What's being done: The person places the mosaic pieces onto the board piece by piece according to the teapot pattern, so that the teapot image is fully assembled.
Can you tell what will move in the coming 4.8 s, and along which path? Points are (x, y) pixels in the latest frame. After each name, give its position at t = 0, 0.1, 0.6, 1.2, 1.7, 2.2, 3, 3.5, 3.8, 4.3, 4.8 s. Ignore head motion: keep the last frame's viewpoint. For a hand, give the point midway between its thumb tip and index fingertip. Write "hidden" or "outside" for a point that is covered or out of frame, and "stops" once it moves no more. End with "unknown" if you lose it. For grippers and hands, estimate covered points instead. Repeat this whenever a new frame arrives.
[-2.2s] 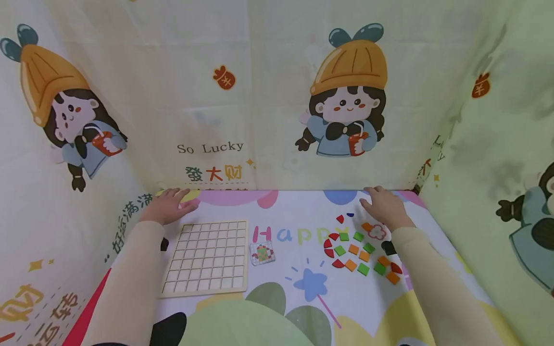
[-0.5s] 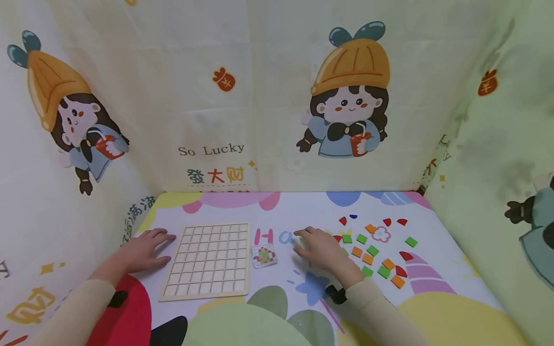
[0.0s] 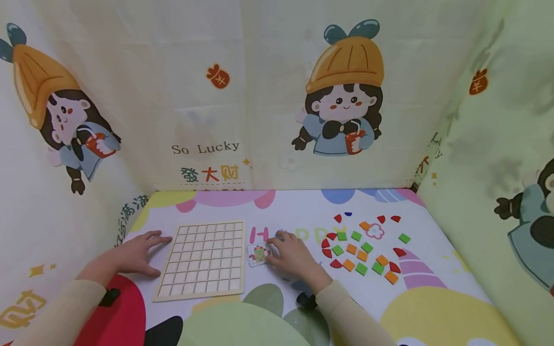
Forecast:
wooden grid board: (203, 259) (203, 259) (203, 259) (206, 258) (219, 256) (233, 255) (256, 252) stops
teapot pattern card: (258, 255) (258, 255) (260, 254) (276, 251) (284, 251) (294, 250) (307, 249) stops
left hand: (162, 261) (161, 262) (161, 263) (165, 261) (179, 258) (194, 256) (216, 253) unknown
right hand: (266, 253) (263, 254) (265, 255) (279, 255) (289, 255) (299, 253) (311, 252) (316, 249) (339, 243) (370, 244) (352, 215)

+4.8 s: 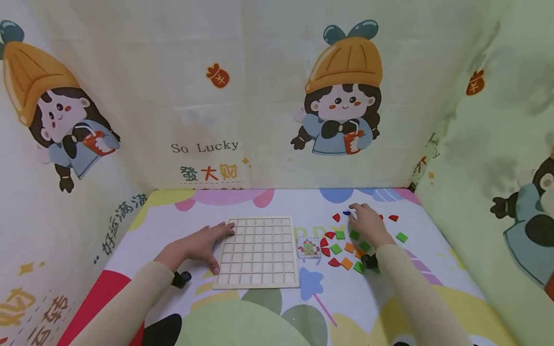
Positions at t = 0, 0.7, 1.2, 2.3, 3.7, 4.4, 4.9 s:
blue semicircle piece: (346, 212) (346, 214) (345, 216) (297, 218) (260, 220) stops
right hand: (350, 215) (346, 218) (346, 219) (297, 217) (259, 219) (258, 222) (271, 221)

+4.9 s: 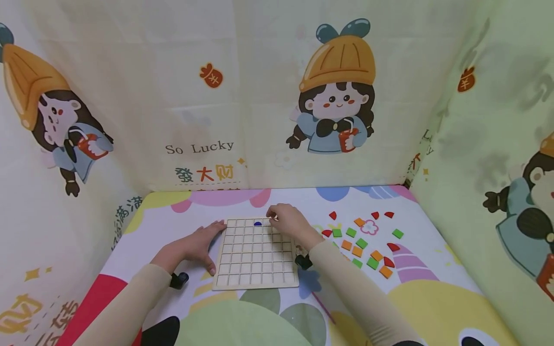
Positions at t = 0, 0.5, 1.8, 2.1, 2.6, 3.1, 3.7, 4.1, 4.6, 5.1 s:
red quarter-circle piece: (323, 250) (323, 250) (322, 250) (322, 247) (318, 242) (309, 242) (290, 234) (270, 232) (251, 228) (247, 229)
right hand: (267, 221) (301, 224) (321, 255) (324, 251) (317, 244) (310, 242) (291, 233) (271, 231) (253, 227) (248, 227)

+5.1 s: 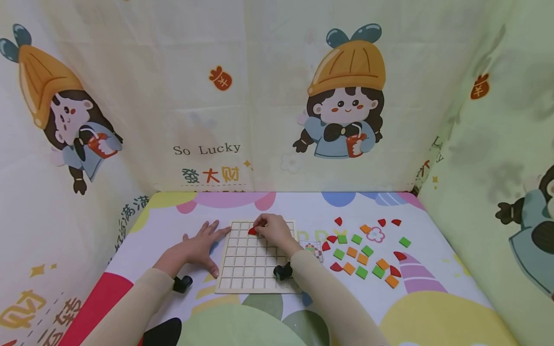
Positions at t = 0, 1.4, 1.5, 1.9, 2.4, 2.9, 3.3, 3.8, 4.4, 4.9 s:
orange square piece: hidden hidden hidden hidden hidden hidden (349, 267) (349, 268) (341, 260) (321, 252)
right hand: (253, 230) (262, 234) (266, 235) (279, 237) (307, 246) (339, 263) (346, 276) (347, 276) (337, 267) (318, 259)

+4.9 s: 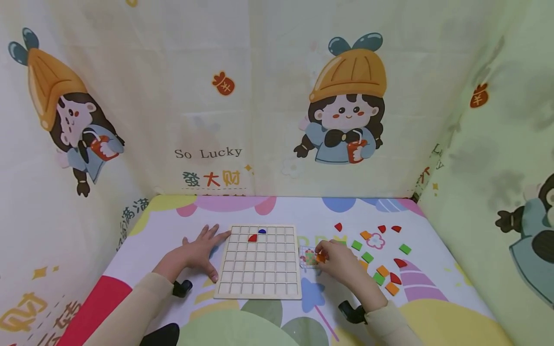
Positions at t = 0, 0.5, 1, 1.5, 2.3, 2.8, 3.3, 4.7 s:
orange square piece: (321, 257) (298, 254) (278, 244) (263, 239) stops
right hand: (317, 264) (295, 258) (275, 246) (262, 244) (261, 239) (262, 235) (266, 236) (330, 262)

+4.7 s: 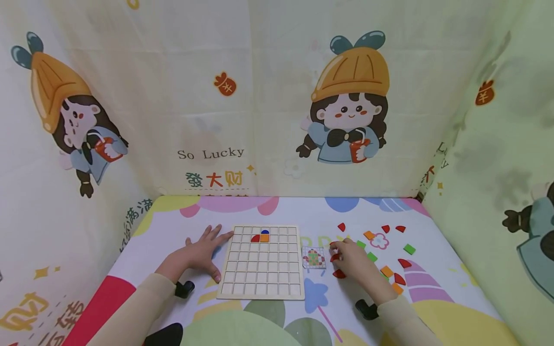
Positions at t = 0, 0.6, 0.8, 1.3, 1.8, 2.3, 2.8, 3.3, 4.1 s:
red quarter-circle piece: (333, 255) (324, 244) (314, 243) (289, 239) (274, 235) stops
right hand: (334, 262) (324, 248) (314, 246) (289, 240) (276, 235) (272, 236) (272, 240) (270, 242) (295, 244)

